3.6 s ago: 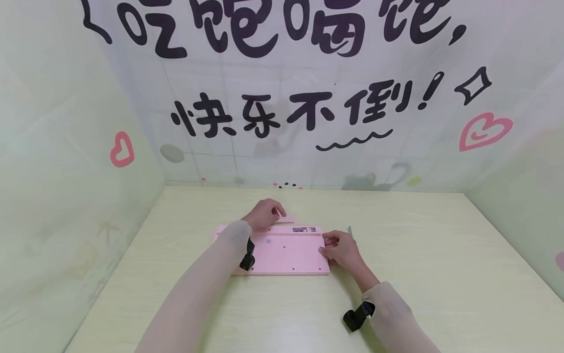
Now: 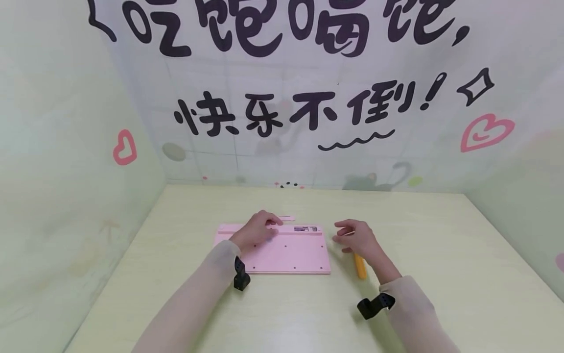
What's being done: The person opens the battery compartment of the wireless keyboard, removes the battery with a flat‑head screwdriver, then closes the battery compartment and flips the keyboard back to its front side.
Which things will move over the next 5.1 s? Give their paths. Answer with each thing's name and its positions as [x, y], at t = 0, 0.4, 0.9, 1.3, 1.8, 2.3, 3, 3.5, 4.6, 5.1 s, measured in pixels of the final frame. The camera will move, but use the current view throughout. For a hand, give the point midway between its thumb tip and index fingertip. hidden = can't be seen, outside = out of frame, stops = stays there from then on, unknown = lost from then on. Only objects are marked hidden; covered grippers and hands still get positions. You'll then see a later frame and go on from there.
orange-handled flat-head screwdriver: [359, 259] [359, 259] [359, 259] [357, 254] [358, 254] [356, 251] [350, 240] [346, 234] [339, 229] [334, 228]
right hand: [336, 234] [354, 231] [362, 247] [359, 252] [358, 255] [357, 252] [350, 240] [347, 236] [341, 229] [338, 228]

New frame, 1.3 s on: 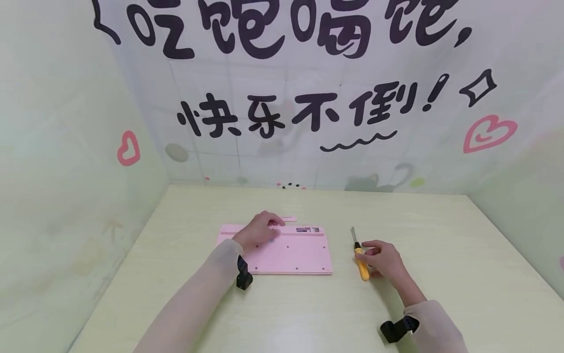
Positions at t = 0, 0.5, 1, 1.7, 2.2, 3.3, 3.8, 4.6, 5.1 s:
orange-handled flat-head screwdriver: [360, 255] [360, 255] [359, 251] [352, 241] [348, 235] [341, 230] [337, 228] [327, 216] [317, 213]
right hand: [361, 253] [361, 256] [359, 253] [352, 241] [349, 236] [343, 230] [340, 229] [329, 216] [317, 208]

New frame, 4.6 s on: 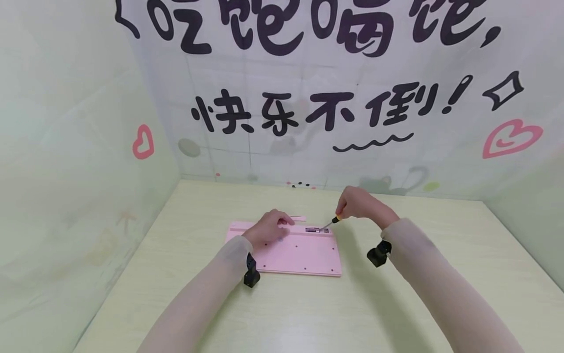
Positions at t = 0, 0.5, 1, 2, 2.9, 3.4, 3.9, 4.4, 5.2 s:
orange-handled flat-head screwdriver: [338, 218] [328, 214] [336, 217] [346, 228] [334, 216] [332, 216] [341, 223] [347, 230] [346, 246]
right hand: [340, 218] [328, 209] [340, 216] [349, 229] [338, 207] [338, 206] [344, 223] [351, 232] [347, 249]

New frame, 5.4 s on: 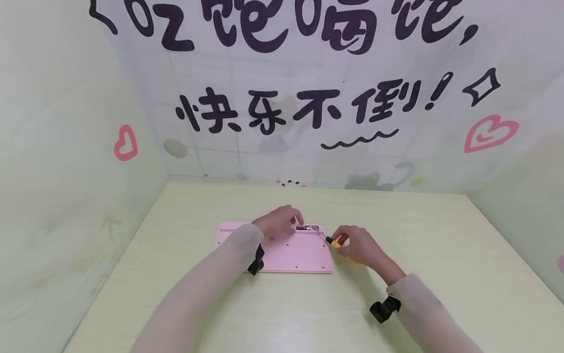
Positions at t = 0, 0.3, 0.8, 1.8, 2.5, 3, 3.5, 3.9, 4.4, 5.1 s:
orange-handled flat-head screwdriver: [336, 244] [345, 245] [359, 244] [367, 249] [366, 251] [366, 252] [367, 253] [364, 245] stops
left hand: [299, 229] [306, 230] stops
right hand: [337, 248] [341, 249] [352, 249] [358, 252] [359, 253] [361, 254] [362, 251] [359, 245] [337, 250] [325, 252]

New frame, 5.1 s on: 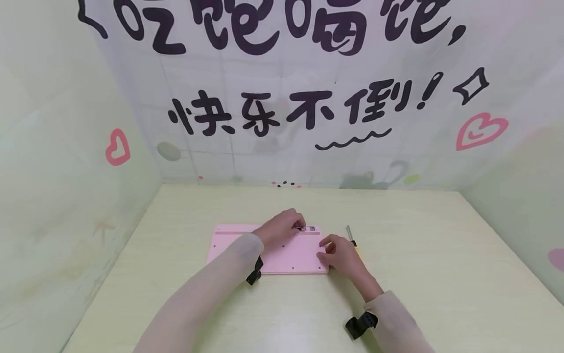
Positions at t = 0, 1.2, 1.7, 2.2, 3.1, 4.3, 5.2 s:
small dark cylindrical battery: [300, 227] [292, 217] [280, 216] [267, 216] [258, 217] stops
left hand: [304, 230] [298, 221] [283, 218] [271, 218] [260, 220] [260, 218] [260, 230]

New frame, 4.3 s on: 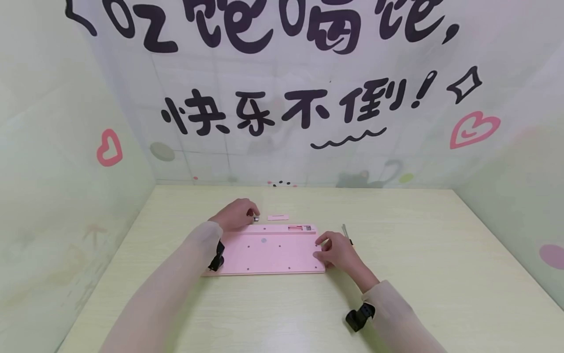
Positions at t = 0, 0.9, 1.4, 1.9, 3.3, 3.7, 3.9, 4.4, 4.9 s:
left hand: [256, 218] [255, 230] stops
right hand: [316, 251] [316, 252] [316, 251] [314, 239] [277, 212] [273, 215] stops

